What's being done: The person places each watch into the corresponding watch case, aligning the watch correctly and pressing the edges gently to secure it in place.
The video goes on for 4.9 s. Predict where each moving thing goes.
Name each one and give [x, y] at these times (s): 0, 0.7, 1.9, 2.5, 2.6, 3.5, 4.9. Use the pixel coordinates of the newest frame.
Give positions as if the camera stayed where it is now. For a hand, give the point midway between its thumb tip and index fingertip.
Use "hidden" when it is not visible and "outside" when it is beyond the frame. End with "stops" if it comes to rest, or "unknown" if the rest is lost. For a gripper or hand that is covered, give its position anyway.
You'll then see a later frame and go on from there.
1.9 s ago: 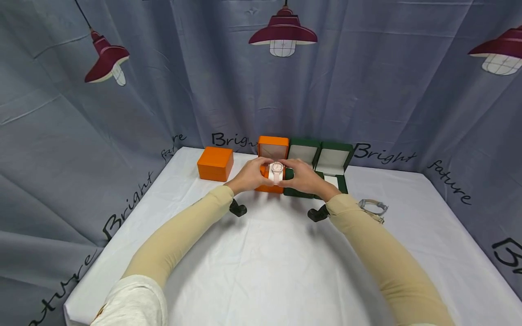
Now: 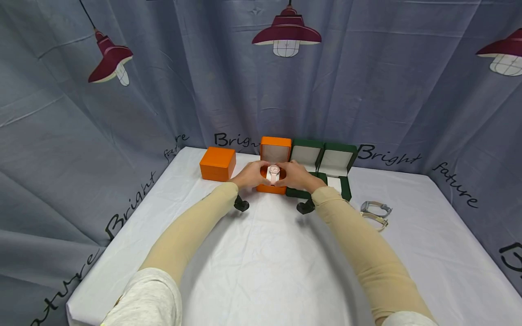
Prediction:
left hand: [278, 173] [277, 174] [269, 160] [268, 139] [269, 138] [272, 141] [270, 158]
right hand: [280, 175] [283, 177] [288, 164] [289, 143] [288, 142] [290, 146] [288, 163]

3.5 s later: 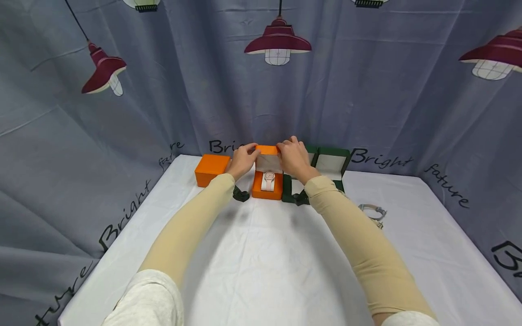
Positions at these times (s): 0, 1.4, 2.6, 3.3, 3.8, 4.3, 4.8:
orange watch box: [268, 172] [267, 179] [268, 180] [265, 178] [257, 176] [251, 173] [246, 173]
left hand: [266, 146] [265, 163] [263, 183] [263, 180] [254, 178] [248, 174] [243, 174]
right hand: [283, 151] [282, 168] [282, 187] [279, 184] [271, 180] [264, 177] [260, 177]

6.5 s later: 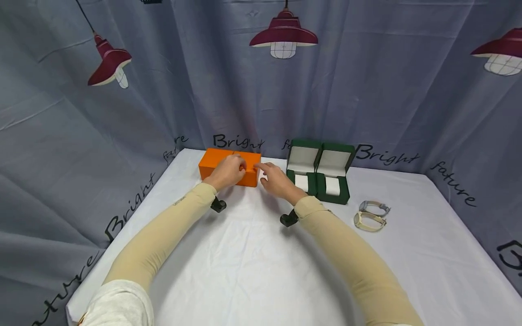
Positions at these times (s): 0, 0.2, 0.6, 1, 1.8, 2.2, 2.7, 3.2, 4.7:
left hand: [251, 170] [257, 170] [271, 174] [284, 178] [298, 185] [299, 191] [297, 191] [291, 189] [291, 188]
right hand: [263, 172] [268, 173] [279, 177] [293, 181] [314, 186] [317, 191] [317, 192] [312, 192] [312, 194]

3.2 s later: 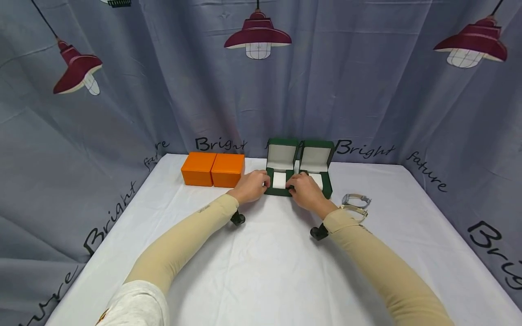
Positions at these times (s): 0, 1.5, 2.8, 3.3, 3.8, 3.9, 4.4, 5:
left hand: [274, 188] [274, 187] [278, 179] [279, 179] stops

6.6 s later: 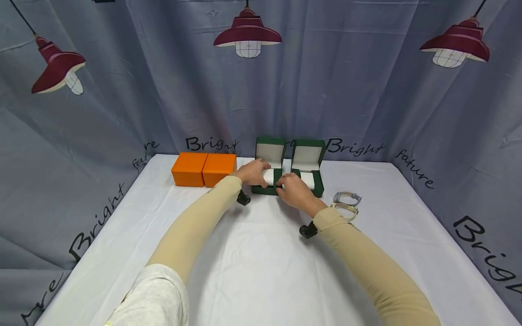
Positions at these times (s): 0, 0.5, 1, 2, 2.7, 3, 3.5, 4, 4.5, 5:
white watch cushion: [268, 177] [267, 176] [267, 174] [267, 175] [267, 176] [269, 177] [272, 181] [274, 184] [277, 185] [277, 187]
cream wristwatch: [344, 211] [344, 211] [344, 211] [344, 211] [344, 211] [344, 211] [344, 211] [344, 211] [334, 211] [332, 212]
left hand: [276, 177] [275, 177] [275, 174] [273, 175] [273, 175] [275, 177] [279, 181] [280, 184] [283, 186] [284, 189]
right hand: [283, 188] [282, 189] [282, 188] [283, 187] [293, 191] [304, 195] [319, 201] [332, 206] [340, 209] [338, 209]

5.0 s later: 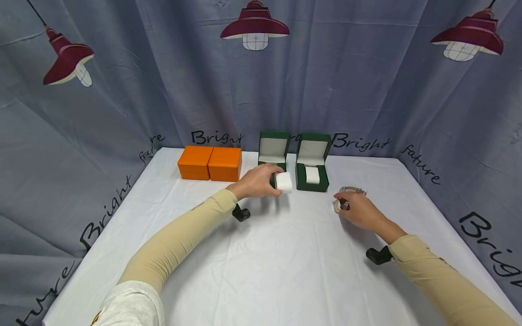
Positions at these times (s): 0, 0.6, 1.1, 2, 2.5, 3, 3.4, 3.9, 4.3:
white watch cushion: [283, 182] [284, 185] [287, 186] [293, 188] stops
cream wristwatch: [339, 206] [335, 205] [330, 200] [316, 187] [306, 181] [301, 179] stops
left hand: [290, 183] [291, 185] [293, 187] [299, 189] stops
right hand: [344, 204] [340, 202] [337, 197] [323, 183] [315, 176] [313, 174] stops

